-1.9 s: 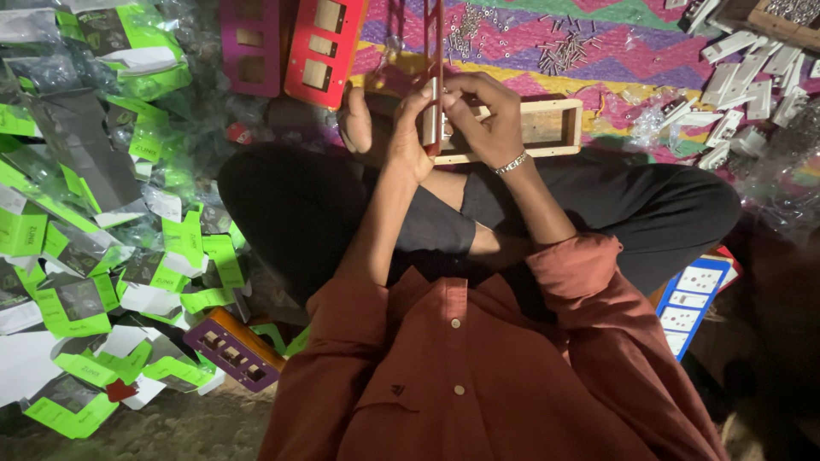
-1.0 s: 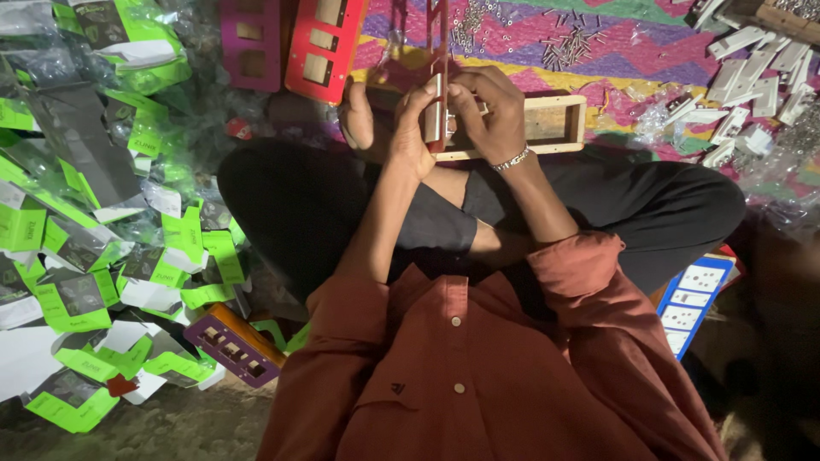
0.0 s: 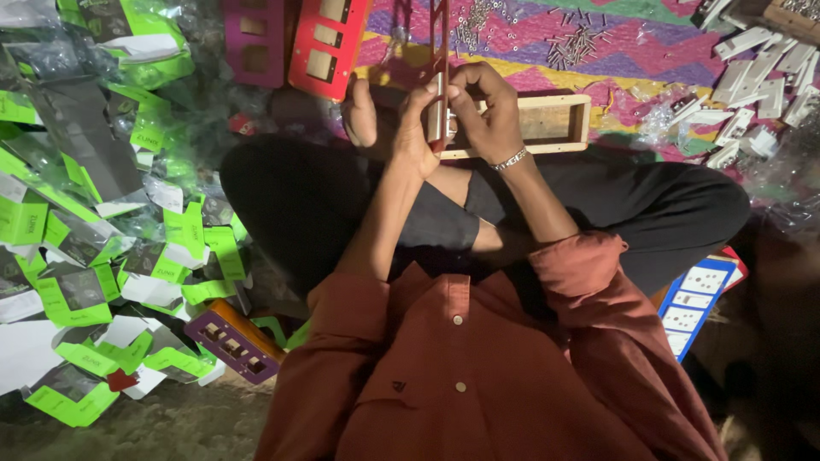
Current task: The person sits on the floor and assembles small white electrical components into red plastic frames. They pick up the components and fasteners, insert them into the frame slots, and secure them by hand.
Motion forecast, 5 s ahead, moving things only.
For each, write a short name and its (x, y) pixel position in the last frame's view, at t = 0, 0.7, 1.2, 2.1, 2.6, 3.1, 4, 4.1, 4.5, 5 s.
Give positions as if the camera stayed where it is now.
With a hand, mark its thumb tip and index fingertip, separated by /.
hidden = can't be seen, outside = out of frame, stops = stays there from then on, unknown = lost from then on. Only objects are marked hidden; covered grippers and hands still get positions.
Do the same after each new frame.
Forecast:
left hand: (430, 86)/(445, 89) (430, 85)/(445, 86) (444, 85)/(438, 65) (459, 87)/(428, 51) (462, 93)/(427, 57) (453, 90)/(425, 56) (447, 91)/(417, 55) (450, 93)/(419, 57) stops
right hand: (450, 90)/(454, 90) (452, 89)/(453, 86) (482, 65)/(474, 61) (482, 63)/(465, 81) (482, 67)/(463, 86) (461, 82)/(471, 96) (566, 19)/(566, 14) (556, 33)/(562, 22) (548, 23)/(546, 22) (476, 84)/(473, 83)

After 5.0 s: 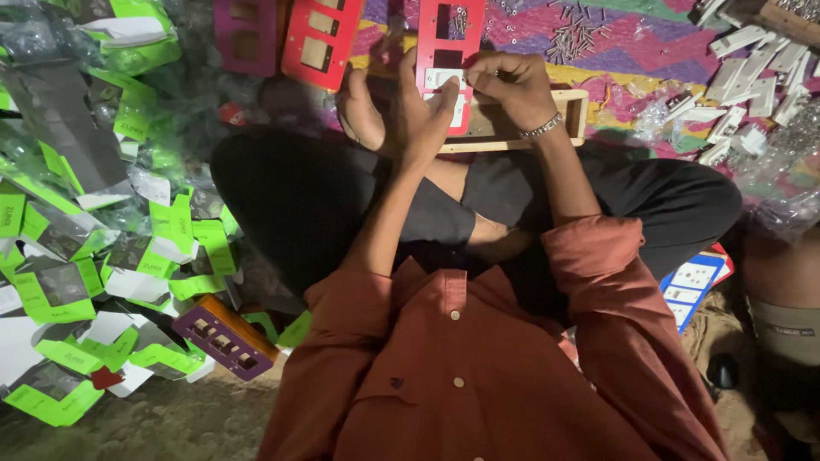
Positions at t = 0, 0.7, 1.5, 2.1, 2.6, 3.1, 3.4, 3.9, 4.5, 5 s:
left hand: (454, 84)/(419, 49) (451, 76)/(430, 46) (436, 82)/(437, 61) (439, 82)/(442, 65) (445, 81)/(447, 61) (440, 85)/(445, 67) (439, 84)/(447, 67) (437, 83)/(446, 79) stops
right hand: (474, 74)/(470, 73) (500, 54)/(495, 46) (465, 74)/(464, 69) (461, 82)/(462, 75) (468, 74)/(467, 78) (467, 74)/(462, 88) (465, 76)/(463, 92) (464, 81)/(462, 83) stops

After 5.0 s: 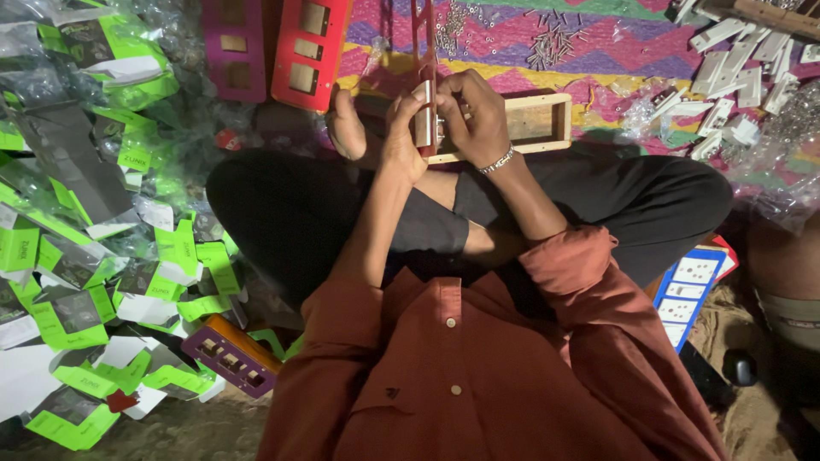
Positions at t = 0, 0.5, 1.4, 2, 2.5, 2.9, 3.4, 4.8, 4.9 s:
red plastic switchboard frame: (425, 64) (418, 62) (409, 59) stops
left hand: (417, 94)/(426, 95) (412, 86)/(417, 84) (418, 83)/(405, 64) (397, 93)/(409, 94) (393, 91)/(407, 93) (390, 88)/(407, 86) (391, 90)/(409, 95) (399, 88)/(415, 85) (392, 86)/(411, 88)
right hand: (441, 96)/(445, 93) (458, 77)/(460, 75) (451, 56)/(446, 46) (452, 65)/(454, 60) (419, 90)/(413, 79) (416, 101)/(412, 88) (415, 96)/(414, 89) (436, 83)/(417, 90) (424, 91)/(416, 92)

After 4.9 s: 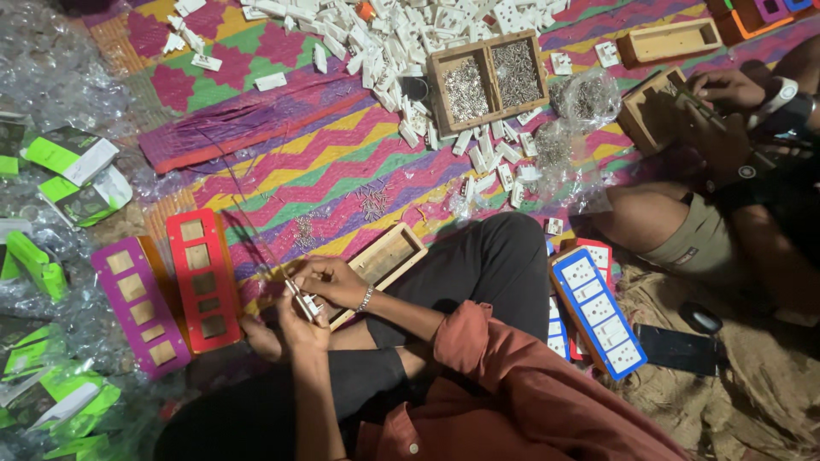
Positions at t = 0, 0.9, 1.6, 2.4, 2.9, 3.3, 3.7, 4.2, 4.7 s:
red plastic switchboard frame: (279, 264) (295, 262) (287, 259) (277, 265) (278, 264) (286, 261) (290, 251) (328, 245) (339, 241)
left hand: (284, 287)/(301, 280) (299, 279)/(309, 268) (293, 277)/(302, 267) (283, 279)/(299, 271) (285, 283)/(299, 272) (292, 277)/(299, 262) (320, 278)/(282, 268) (345, 283)/(307, 267) (347, 281)/(319, 265)
right hand: (301, 279)/(299, 282) (304, 267)/(311, 278) (304, 266)/(303, 274) (294, 273)/(301, 284) (297, 277)/(307, 284) (299, 275)/(297, 277) (332, 232)/(336, 233) (408, 150)/(412, 133) (392, 135)/(396, 133)

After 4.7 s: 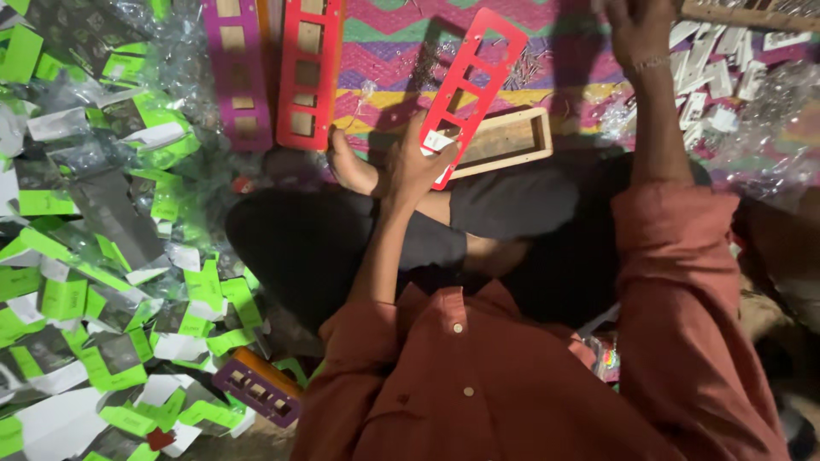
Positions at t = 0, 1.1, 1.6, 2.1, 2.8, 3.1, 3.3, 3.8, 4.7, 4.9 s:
red plastic switchboard frame: (469, 96) (419, 87) (419, 90) (442, 88) (456, 90) (463, 83) (454, 104) (446, 114) stops
white socket module: hidden (415, 118) (416, 120) (431, 125) (442, 127) (437, 132) (433, 137) (427, 144) stops
left hand: (455, 144)/(435, 112) (417, 121)/(389, 97) (418, 119)/(400, 105) (434, 126)/(416, 104) (445, 128)/(424, 108) (449, 129)/(435, 110) (452, 145)/(431, 122) (436, 143)/(422, 129) stops
right hand: outside (507, 81)/(517, 92) (525, 43)/(527, 32) (517, 44)/(517, 42) (482, 90)/(479, 84) (445, 125)/(444, 118) (437, 135)/(429, 116) (423, 136)/(427, 127) (427, 140)/(429, 125) (424, 133)/(429, 128)

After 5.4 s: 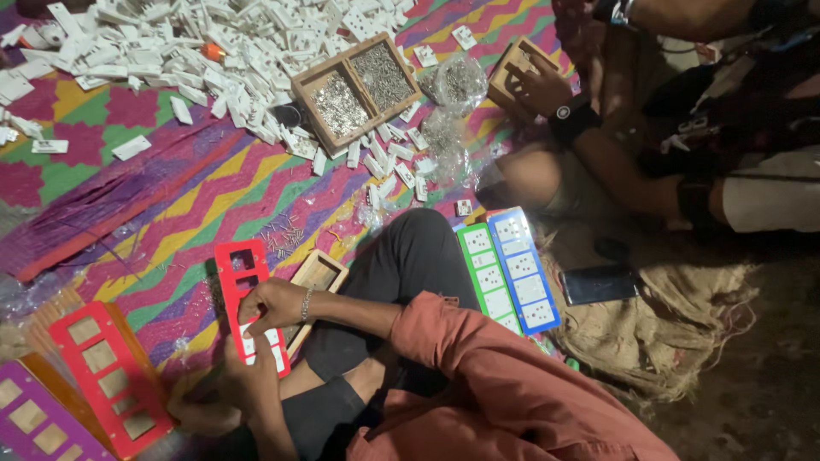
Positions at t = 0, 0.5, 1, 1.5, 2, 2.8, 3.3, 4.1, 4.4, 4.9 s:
red plastic switchboard frame: (251, 307) (255, 310) (251, 309) (252, 311) (258, 305) (264, 295) (247, 290) (241, 288) (239, 286) (253, 285)
white socket module: (259, 338) (262, 338) (259, 337) (262, 338) (270, 327) (274, 326) (264, 326) (255, 326) hidden hidden
left hand: (253, 334)/(239, 333) (246, 337)/(234, 335) (242, 333)/(236, 333) (244, 337)/(238, 337) (253, 331)/(248, 324) (258, 324)/(254, 320) (255, 328)/(249, 322) stops
right hand: (249, 338)/(244, 324) (252, 339)/(255, 324) (249, 335)/(245, 329) (255, 333)/(248, 328) (260, 324)/(253, 318) (262, 319)/(262, 313) (256, 325)/(248, 318) (251, 323)/(249, 314) (252, 331)/(244, 320) (263, 321)/(264, 309)

